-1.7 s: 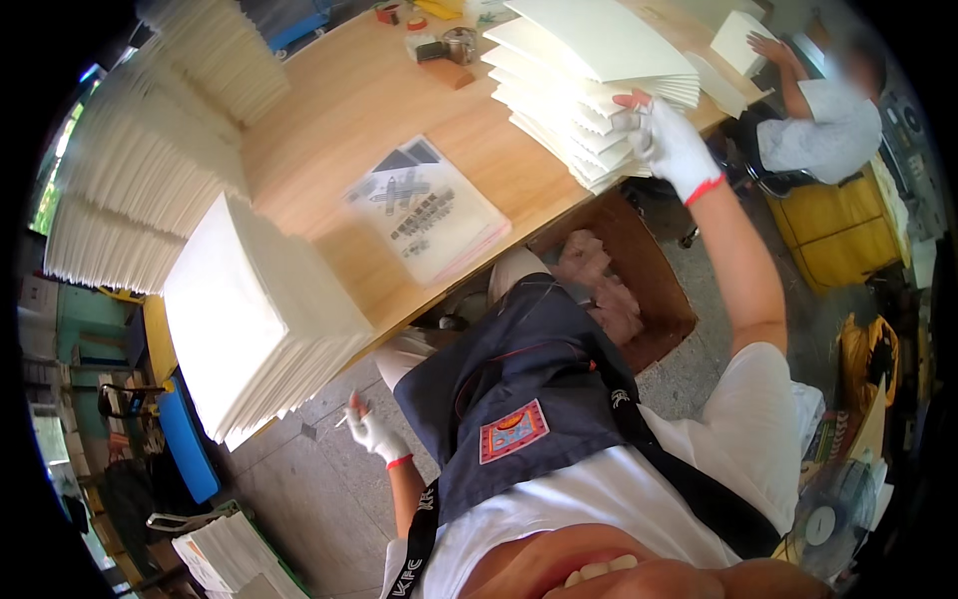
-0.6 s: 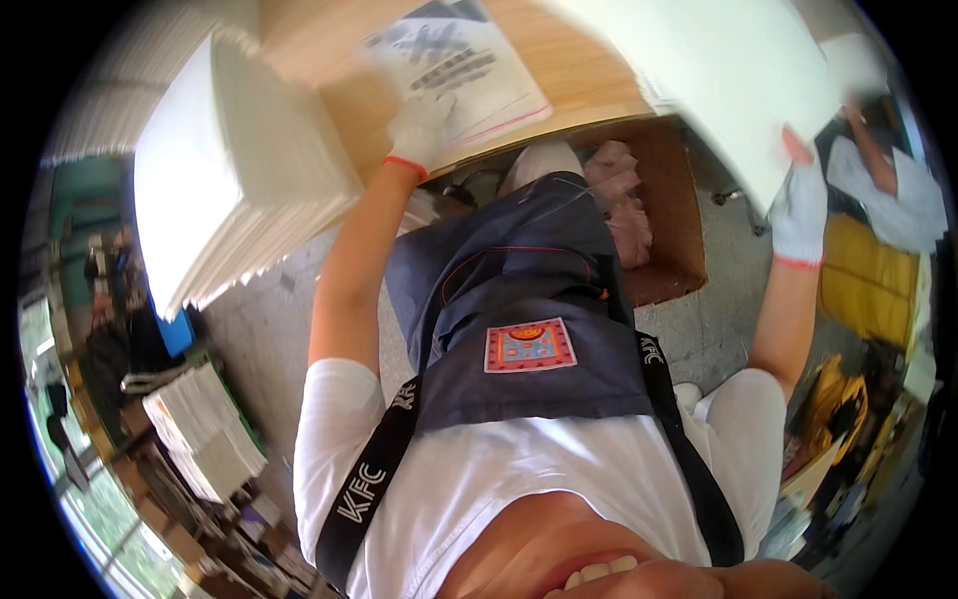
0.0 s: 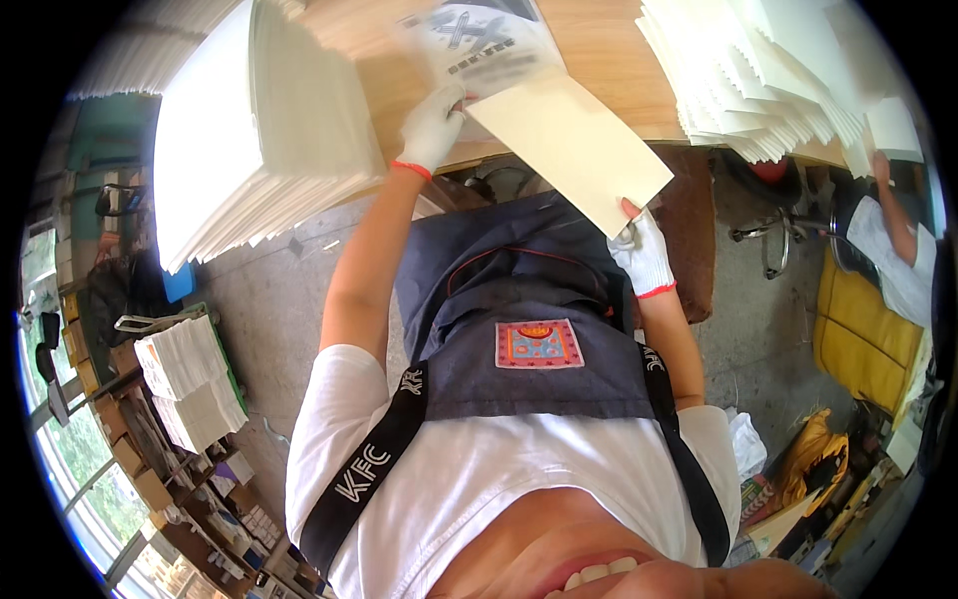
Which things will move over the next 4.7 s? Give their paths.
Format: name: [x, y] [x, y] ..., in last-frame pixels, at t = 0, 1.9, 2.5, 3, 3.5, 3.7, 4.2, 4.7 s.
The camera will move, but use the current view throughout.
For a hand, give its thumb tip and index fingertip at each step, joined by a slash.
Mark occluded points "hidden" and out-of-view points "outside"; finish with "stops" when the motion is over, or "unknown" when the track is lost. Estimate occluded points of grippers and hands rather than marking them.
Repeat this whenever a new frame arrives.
cream paper sheaf: [572, 147] [511, 103] [496, 111] [448, 98] [204, 121] stops
cream paper sheaf: [808, 45] [808, 45] [808, 45] [808, 45] [808, 45] [808, 45] [810, 28] [825, 104]
clear printed plastic sleeve: [482, 52] [513, 115] [497, 108] [446, 98] [204, 121] stops
left hand: [455, 116]/[471, 101] [464, 202]/[462, 200] [460, 169]/[449, 175] [388, 197]/[377, 210] [178, 252]/[163, 232] [238, 287]/[228, 270] [443, 204]/[449, 194] [481, 139]/[488, 117]
right hand: [629, 206]/[619, 190] [678, 234]/[676, 232] [570, 153]/[579, 157] [556, 135]/[545, 137] [311, 87]/[322, 95] [649, 35]/[629, 36] [791, 62]/[775, 59] [830, 148]/[822, 146]

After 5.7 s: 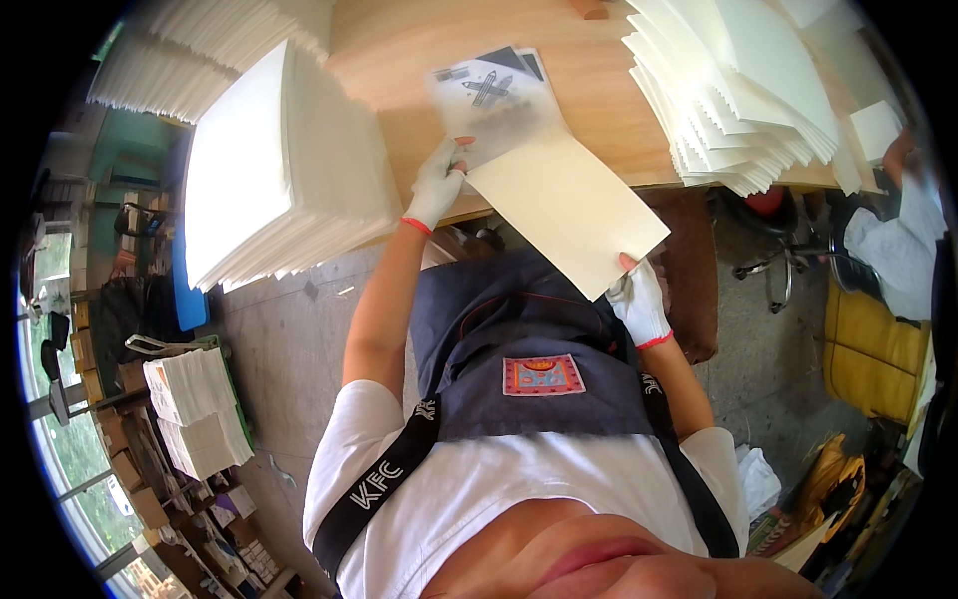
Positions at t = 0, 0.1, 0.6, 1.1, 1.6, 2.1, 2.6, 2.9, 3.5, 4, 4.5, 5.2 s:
cream paper sheaf: [569, 210] [567, 209] [568, 205] [572, 205] [563, 204] [569, 202] [552, 207] [546, 199] [517, 144] [512, 150] stops
clear printed plastic sleeve: [491, 108] [490, 111] [493, 113] [496, 110] [481, 115] [493, 111] [468, 129] [500, 132] [517, 149] [513, 155] [510, 146] [508, 142]
left hand: [457, 167]/[470, 145] [456, 170]/[468, 149] [462, 176]/[473, 159] [464, 171]/[474, 149] [459, 184]/[455, 164] [471, 179]/[477, 180] [511, 199]/[510, 181] [547, 234]/[556, 225] [491, 232]/[499, 232] [483, 237]/[490, 241] [494, 231]/[490, 223] [472, 198]/[473, 205]
right hand: [623, 254]/[618, 240] [626, 246]/[621, 235] [630, 246]/[621, 240] [625, 244]/[616, 238] [626, 248]/[617, 237] [628, 241]/[622, 232] [609, 255]/[600, 249] [582, 247]/[575, 241] [517, 238]/[515, 230] [638, 216]/[628, 217] [591, 205]/[589, 192] [579, 195]/[571, 206]

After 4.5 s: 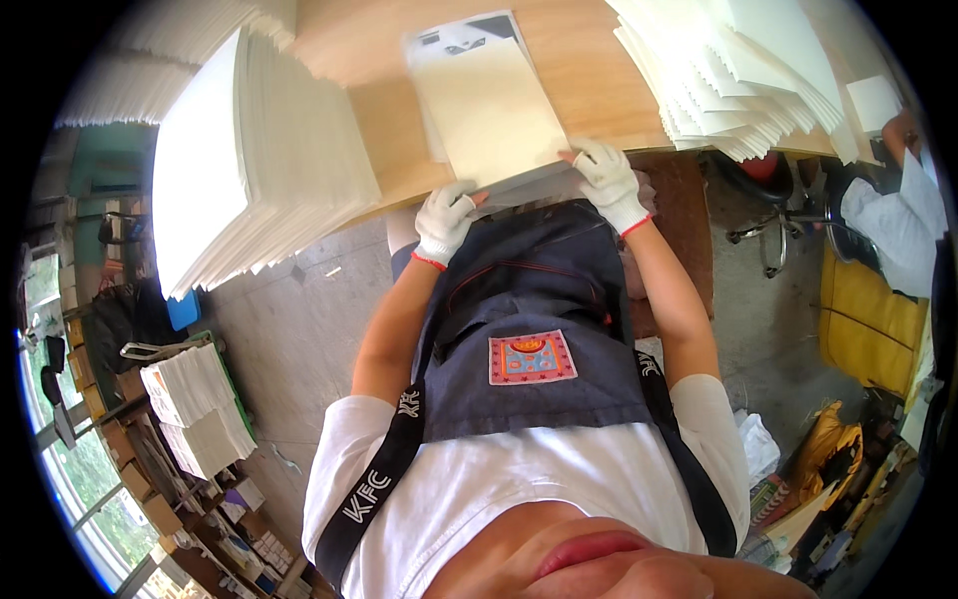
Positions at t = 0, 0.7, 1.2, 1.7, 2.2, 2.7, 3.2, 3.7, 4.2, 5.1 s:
cream paper sheaf: [488, 114] [488, 112] [181, 160] [197, 166] stops
cream paper sheaf: [781, 45] [781, 45] [781, 45] [772, 5] [782, 19] [778, 61] [553, 212] [556, 174] [546, 178] [484, 114]
clear printed plastic sleeve: [488, 114] [487, 109] [181, 160] [197, 166] stops
clear printed plastic sleeve: [486, 27] [486, 27] [486, 27] [486, 27] [486, 27] [481, 89] [477, 84] [467, 75] [447, 91] [481, 122]
left hand: [476, 202]/[472, 195] [449, 171]/[451, 178] [155, 265]/[158, 260] [340, 294]/[332, 281] [402, 239]/[402, 228] [471, 145]/[483, 132] [436, 139]/[445, 126] [441, 137]/[459, 121] [483, 162]/[455, 149] [470, 204]/[477, 201]
right hand: [578, 171]/[576, 158] [565, 162]/[557, 173] [263, 154]/[295, 165] [734, 40]/[744, 32] [795, 93]/[803, 83] [838, 142]/[823, 128] [641, 229]/[626, 211] [621, 218]/[618, 202] [612, 226]/[604, 212] [513, 197]/[501, 199]

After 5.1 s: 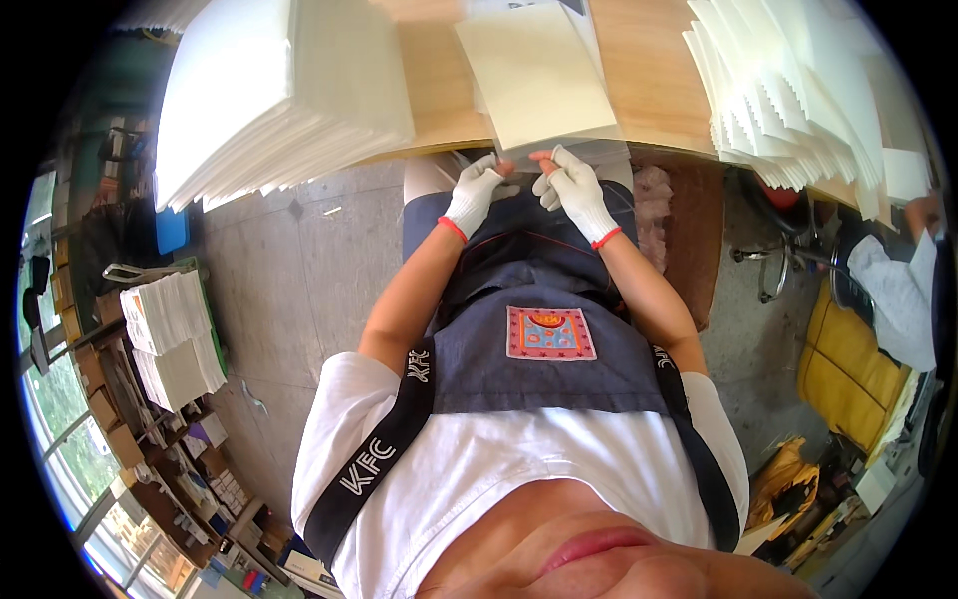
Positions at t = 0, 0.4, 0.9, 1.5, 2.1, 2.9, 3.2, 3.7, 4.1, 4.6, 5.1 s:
cream paper sheaf: [536, 78] [536, 79] [537, 89] [523, 96] [429, 44] [229, 56] stops
cream paper sheaf: [831, 90] [831, 90] [831, 90] [831, 90] [831, 90] [831, 90] [842, 76] [843, 87] [844, 112] [603, 172] [602, 149]
clear printed plastic sleeve: [539, 84] [539, 85] [539, 96] [523, 93] [431, 44] [229, 56] stops
clear printed plastic sleeve: hidden hidden hidden [539, 58] [539, 58] [539, 58] [539, 58] [539, 58] [537, 50] [537, 43] [540, 36]
left hand: [502, 164]/[508, 162] [504, 172]/[511, 175] [486, 178]/[483, 168] [472, 151]/[470, 160] [345, 153]/[339, 142] [359, 220]/[358, 211] [469, 167]/[472, 153] [532, 111]/[537, 87] [492, 97]/[503, 81] [481, 97]/[488, 90] [496, 102]/[517, 86]
right hand: [550, 166]/[536, 165] [518, 179]/[522, 168] [683, 232]/[684, 226] [590, 138]/[601, 139] [560, 105]/[548, 120] [819, 115]/[799, 99] [825, 102]/[815, 86] [834, 134]/[826, 130] [861, 198]/[859, 191] [661, 216]/[653, 200] [646, 207]/[644, 193]

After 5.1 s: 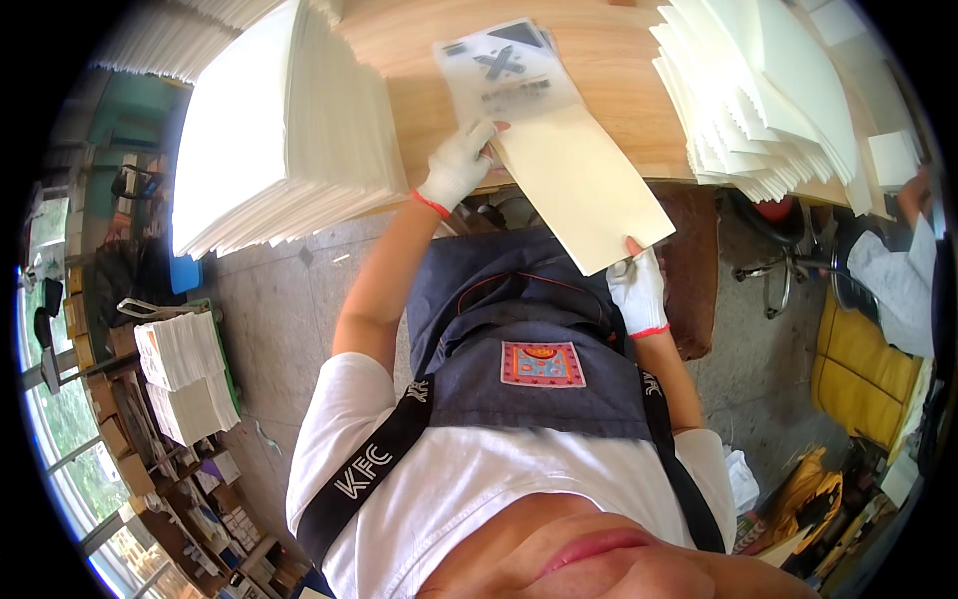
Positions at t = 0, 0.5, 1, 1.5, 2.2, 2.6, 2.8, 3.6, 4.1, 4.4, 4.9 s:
cream paper sheaf: [584, 187] [577, 199] [572, 190] [566, 190] [516, 114] [513, 119] [512, 117] [512, 127] [501, 147] [485, 127] [230, 127]
clear printed plastic sleeve: [509, 87] [503, 89] [497, 87] [496, 93] [517, 120] [514, 126] [513, 125] [511, 127] [501, 143] [483, 127] [228, 129]
left hand: [481, 151]/[499, 134] [469, 157]/[465, 126] [462, 161]/[470, 130] [497, 164]/[474, 145] [527, 213]/[533, 207] [483, 209]/[491, 213] [481, 209]/[489, 212] [476, 207]/[477, 202] [456, 197]/[453, 202] [439, 182]/[430, 184] [172, 223]/[173, 209]
right hand: [631, 238]/[628, 225] [638, 245]/[631, 229] [633, 236]/[626, 227] [621, 245]/[612, 234] [565, 186]/[544, 178] [527, 210]/[514, 204] [496, 213]/[500, 202] [598, 206]/[594, 176] [591, 191]/[590, 203] [563, 192]/[560, 202] [301, 134]/[332, 159]

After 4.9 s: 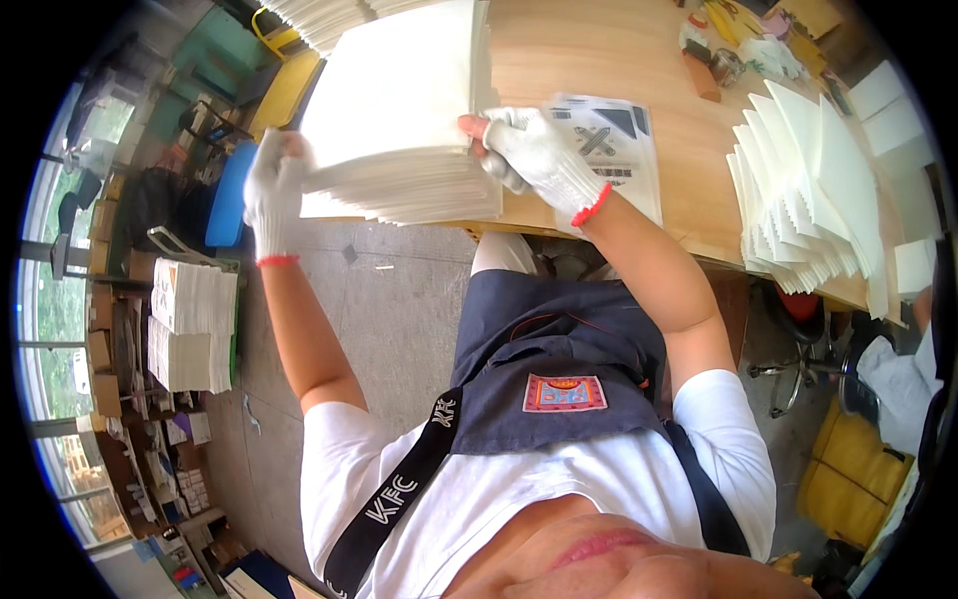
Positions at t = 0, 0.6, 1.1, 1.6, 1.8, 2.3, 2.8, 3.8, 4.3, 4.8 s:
cream paper sheaf: [849, 180] [849, 177] [840, 211] [841, 205] [844, 219] [645, 293] [643, 260] [602, 215] [586, 181] [583, 183]
clear printed plastic sleeve: [606, 154] [606, 154] [601, 159] [603, 160] [604, 159] [600, 154] [602, 145] [591, 178] [594, 186] [589, 188]
left hand: [281, 148]/[284, 137] [519, 275]/[524, 271] [594, 219]/[600, 196] [571, 207]/[582, 190] [563, 201]/[571, 189] [567, 197]/[569, 184] [563, 192]/[582, 182] [602, 276]/[604, 271] [552, 252]/[557, 255] [541, 261]/[548, 263]
right hand: [472, 118]/[487, 152] [830, 191]/[838, 180] [833, 275]/[842, 269] [850, 254]/[835, 253] [857, 276]/[852, 273] [720, 324]/[705, 307] [684, 317]/[676, 302] [632, 285]/[628, 274] [598, 259]/[586, 255] [610, 271]/[607, 268]

